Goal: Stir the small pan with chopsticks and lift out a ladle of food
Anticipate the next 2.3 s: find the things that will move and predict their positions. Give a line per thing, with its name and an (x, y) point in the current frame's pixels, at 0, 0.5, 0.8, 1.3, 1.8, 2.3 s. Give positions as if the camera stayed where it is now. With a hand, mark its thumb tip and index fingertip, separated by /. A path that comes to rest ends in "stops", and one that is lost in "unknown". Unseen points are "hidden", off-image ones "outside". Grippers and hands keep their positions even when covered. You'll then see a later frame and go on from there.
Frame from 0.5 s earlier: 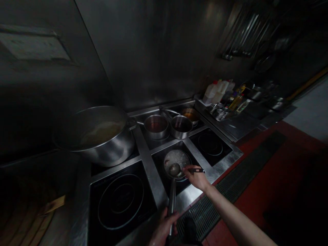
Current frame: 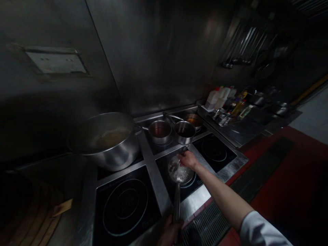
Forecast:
small steel pan with long handle: (180, 170) (179, 169) (180, 170) (182, 170) (199, 173) (252, 202)
metal spoon with black handle: (180, 161) (188, 161) (191, 172) (196, 186) (210, 197) outside
right hand: (177, 155)/(179, 161) (185, 158)/(186, 164) (192, 169)/(191, 175) (198, 188)/(196, 193) (215, 218)/(208, 215) outside

